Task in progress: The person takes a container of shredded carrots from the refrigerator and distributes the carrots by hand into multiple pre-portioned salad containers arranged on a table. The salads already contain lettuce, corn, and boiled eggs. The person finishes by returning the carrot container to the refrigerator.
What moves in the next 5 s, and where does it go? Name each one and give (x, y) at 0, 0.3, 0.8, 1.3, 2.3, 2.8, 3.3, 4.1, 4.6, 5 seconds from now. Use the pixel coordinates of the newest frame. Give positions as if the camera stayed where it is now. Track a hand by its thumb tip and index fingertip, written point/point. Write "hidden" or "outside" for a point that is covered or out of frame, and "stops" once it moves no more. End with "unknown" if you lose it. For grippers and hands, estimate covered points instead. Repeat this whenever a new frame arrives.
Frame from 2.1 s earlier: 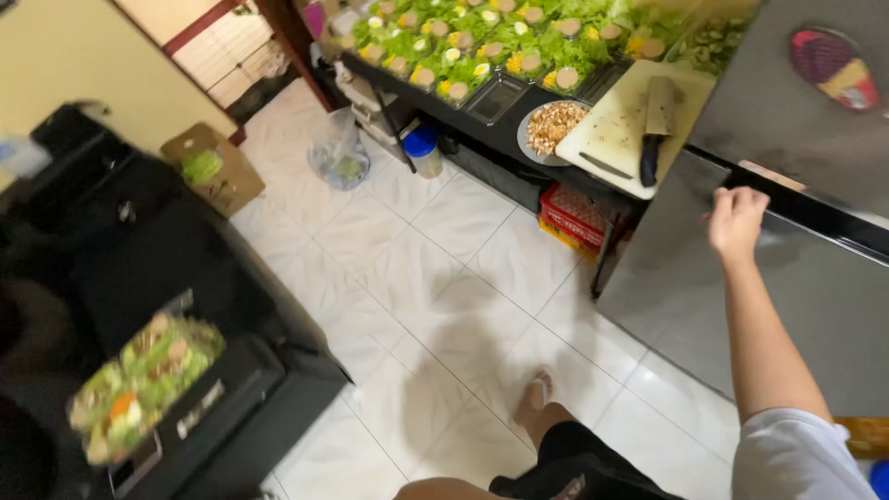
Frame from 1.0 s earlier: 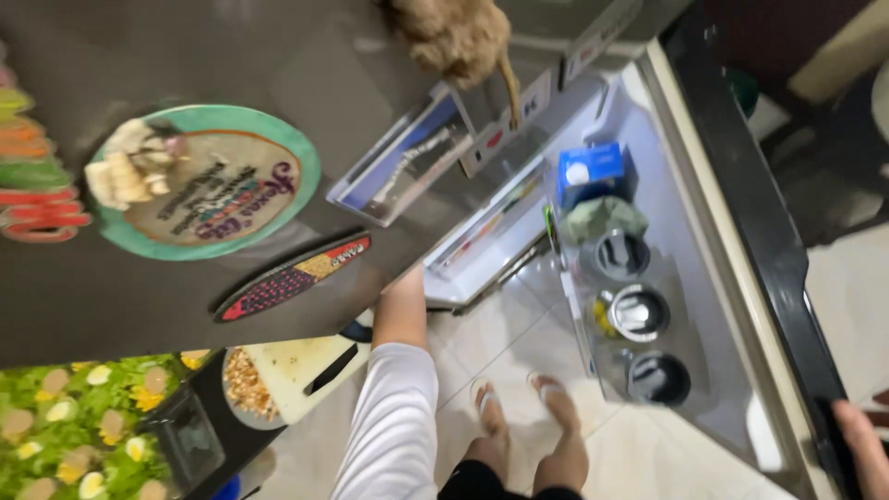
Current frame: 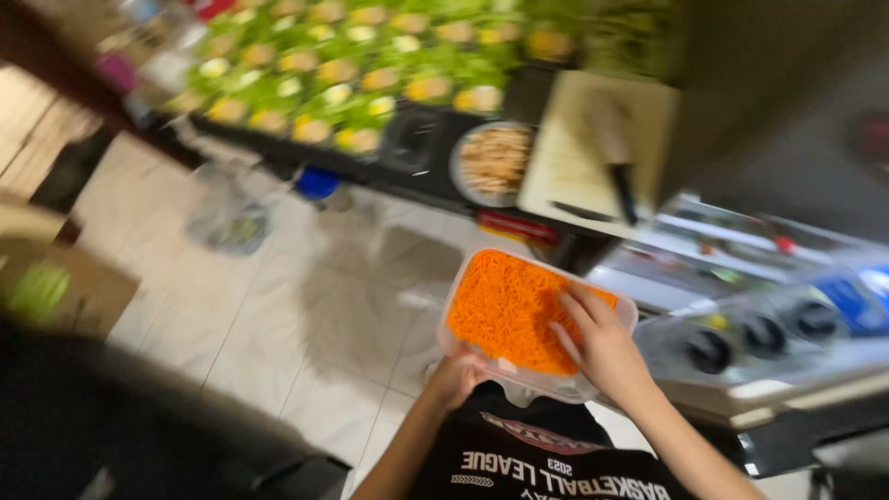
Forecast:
plastic tub of shredded carrots: (535, 319) (365, 296) (280, 210) (268, 98) (221, 86) (213, 56) (202, 56) (166, 71) (170, 63) (185, 63)
pinch of shredded carrot: hidden hidden (295, 193) (299, 97) (358, 104) stops
pinch of shredded carrot: hidden hidden hidden hidden hidden hidden (253, 89) (325, 106) (311, 94) (310, 93)
left hand: (486, 368)/(487, 336) (353, 356)/(341, 366) (267, 243)/(277, 239) (247, 120)/(257, 125) (192, 106)/(203, 111) (185, 74)/(201, 78) (174, 72)/(192, 79) (144, 87)/(157, 93) (147, 81)/(162, 86) (160, 82)/(176, 86)
right hand: (558, 327)/(561, 298) (357, 301)/(347, 280) (254, 186)/(244, 174) (259, 66)/(256, 55) (332, 79)/(332, 75) (197, 56)/(216, 52) (190, 48)/(187, 39) (286, 81)/(289, 79) (273, 59)/(272, 55) (176, 42)/(178, 36)

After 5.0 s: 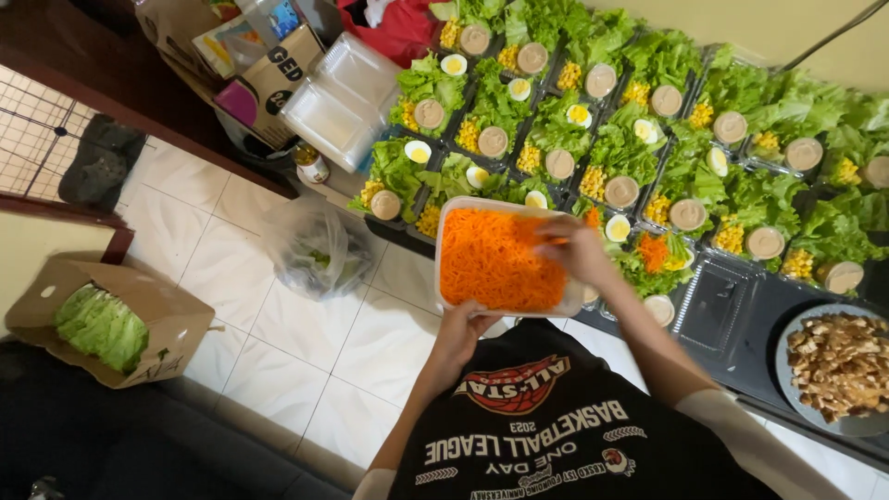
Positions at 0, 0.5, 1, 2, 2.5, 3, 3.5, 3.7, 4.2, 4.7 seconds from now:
plastic tub of shredded carrots: (508, 258) (465, 258) (397, 253) (402, 213) (374, 207) (353, 231) (350, 215) (362, 204) (351, 202) (355, 218)
pinch of shredded carrot: hidden (487, 247) (516, 195) stops
pinch of shredded carrot: hidden hidden hidden hidden (437, 188) (466, 182) (457, 175) stops
left hand: (487, 305)/(479, 283) (448, 308)/(440, 288) (379, 300)/(376, 282) (384, 263)/(382, 250) (360, 251)/(358, 237) (346, 278)/(343, 269) (340, 259)/(337, 248) (351, 248)/(345, 235) (345, 247)/(344, 236) (351, 264)/(343, 253)
right hand: (532, 254)/(533, 240) (474, 257)/(470, 243) (505, 195)/(512, 189) (409, 247)/(401, 232) (386, 176)/(381, 161) (440, 176)/(439, 170) (426, 156)/(416, 150) (390, 194)/(385, 178) (373, 204)/(368, 196) (348, 208)/(343, 198)

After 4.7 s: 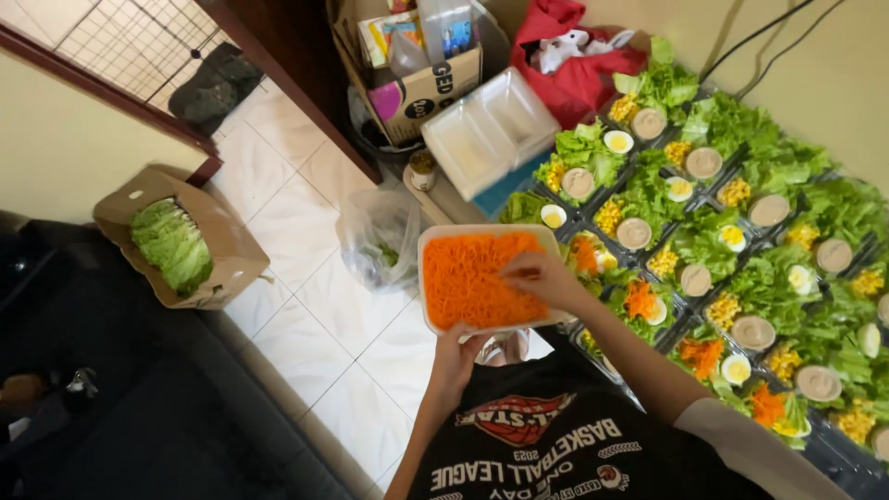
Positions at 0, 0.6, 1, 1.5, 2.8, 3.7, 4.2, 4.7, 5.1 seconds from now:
plastic tub of shredded carrots: (492, 279) (456, 296) (450, 291) (508, 256) (494, 142) (592, 153) (602, 152) (577, 154) (594, 156)
pinch of shredded carrot: (508, 274) (527, 206) (526, 216) (535, 201) stops
pinch of shredded carrot: hidden hidden hidden hidden hidden (602, 176) (670, 162) (652, 174) (659, 171)
left hand: (476, 326)/(465, 306) (448, 352)/(448, 338) (441, 344)/(439, 329) (488, 308)/(481, 291) (463, 169)/(460, 163) (556, 178)/(555, 177) (568, 182)/(568, 185) (549, 179)/(540, 171) (558, 188)/(553, 178)
right hand: (507, 283)/(504, 271) (528, 211)/(526, 212) (528, 208)/(523, 207) (530, 246)/(530, 219) (586, 132)/(591, 120) (609, 167)/(611, 149) (676, 148)/(682, 137) (660, 161)/(660, 154) (601, 160)/(606, 137)

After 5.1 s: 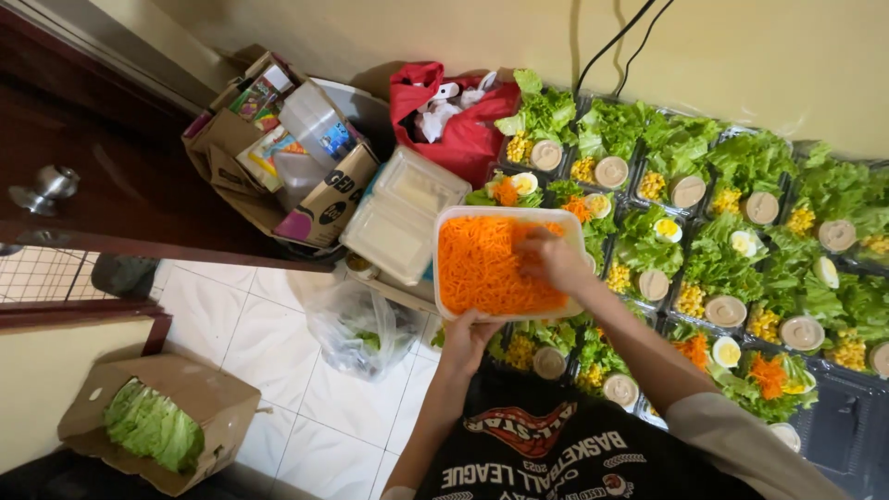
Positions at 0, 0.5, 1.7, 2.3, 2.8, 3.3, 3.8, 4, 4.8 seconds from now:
plastic tub of shredded carrots: (508, 264) (467, 272) (557, 269) (577, 272) (563, 275) (655, 275) (697, 270) (684, 270) (628, 274)
pinch of shredded carrot: hidden hidden (559, 262) (658, 234) (645, 234) (656, 226) stops
pinch of shredded carrot: hidden hidden hidden hidden hidden (616, 288) (731, 251) (733, 233) (712, 247)
left hand: (488, 315)/(480, 294) (451, 321)/(445, 307) (526, 319)/(515, 298) (556, 321)/(538, 300) (543, 325)/(535, 312) (631, 316)/(612, 294) (670, 307)/(651, 289) (659, 308)/(644, 297) (606, 325)/(588, 307)
right hand: (516, 267)/(511, 240) (502, 232)/(494, 221) (564, 277)/(557, 264) (677, 242)/(679, 225) (657, 238)/(656, 232) (632, 305)/(628, 287) (769, 268)/(774, 251) (756, 242)/(763, 234) (742, 252)/(739, 244)

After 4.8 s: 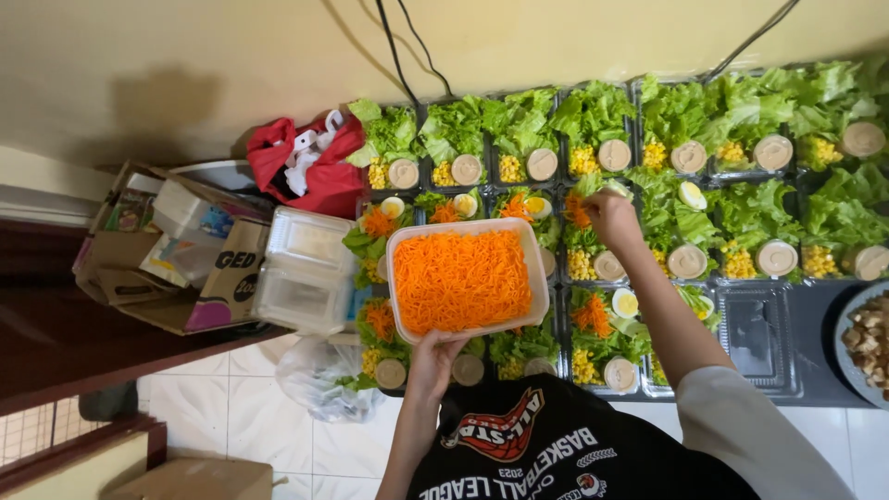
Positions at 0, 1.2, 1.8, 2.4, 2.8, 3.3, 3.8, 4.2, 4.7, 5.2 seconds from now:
plastic tub of shredded carrots: (467, 279) (456, 308) (518, 296) (650, 282) (668, 301) (601, 310) (650, 284) (737, 275) (780, 247) (737, 250)
pinch of shredded carrot: hidden hidden (522, 291) (663, 281) (695, 205) (658, 202) (669, 195) stops
pinch of shredded carrot: hidden hidden hidden hidden hidden hidden hidden hidden (830, 248) (827, 179)
left hand: (453, 337)/(445, 320) (443, 368)/(448, 363) (483, 351)/(485, 343) (627, 335)/(610, 314) (651, 355)/(645, 354) (588, 369)/(587, 360) (639, 342)/(622, 321) (720, 330)/(694, 301) (759, 300)/(730, 275) (719, 301)/(702, 280)
right hand: (585, 213)/(580, 206) (465, 292)/(449, 276) (536, 320)/(518, 302) (706, 297)/(691, 277) (728, 215)/(726, 196) (678, 213)/(680, 194) (662, 302)/(654, 264) (733, 314)/(722, 279) (835, 267)/(819, 247) (841, 184)/(826, 184)

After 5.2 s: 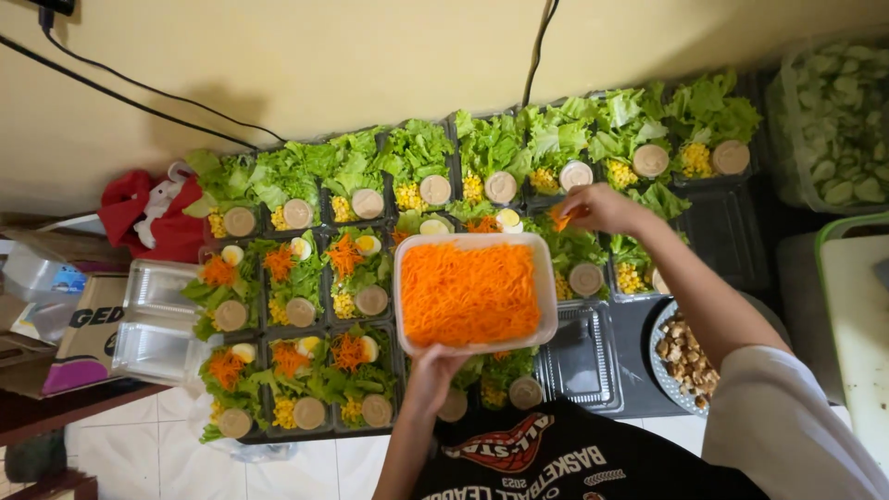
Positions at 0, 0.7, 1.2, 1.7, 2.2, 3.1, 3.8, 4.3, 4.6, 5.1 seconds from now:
plastic tub of shredded carrots: (475, 293) (471, 297) (511, 281) (545, 275) (561, 266) (549, 271) (523, 281) (556, 264) (569, 263) (555, 263)
pinch of shredded carrot: hidden hidden hidden (564, 281) (602, 263) (668, 211) (657, 216) (669, 213) stops
left hand: (451, 346)/(448, 323) (448, 351)/(443, 322) (486, 337)/(478, 312) (515, 329)/(509, 311) (530, 321)/(523, 303) (517, 324)/(513, 305) (494, 330)/(494, 314) (523, 319)/(517, 302) (537, 316)/(529, 298) (523, 316)/(515, 298)
right hand: (569, 222)/(557, 223) (575, 240)/(564, 234) (530, 287)/(524, 257) (566, 288)/(552, 276) (600, 279)/(585, 262) (663, 223)/(654, 205) (666, 216)/(659, 205) (586, 280)/(579, 270) (603, 271)/(591, 268) (670, 217)/(660, 207)

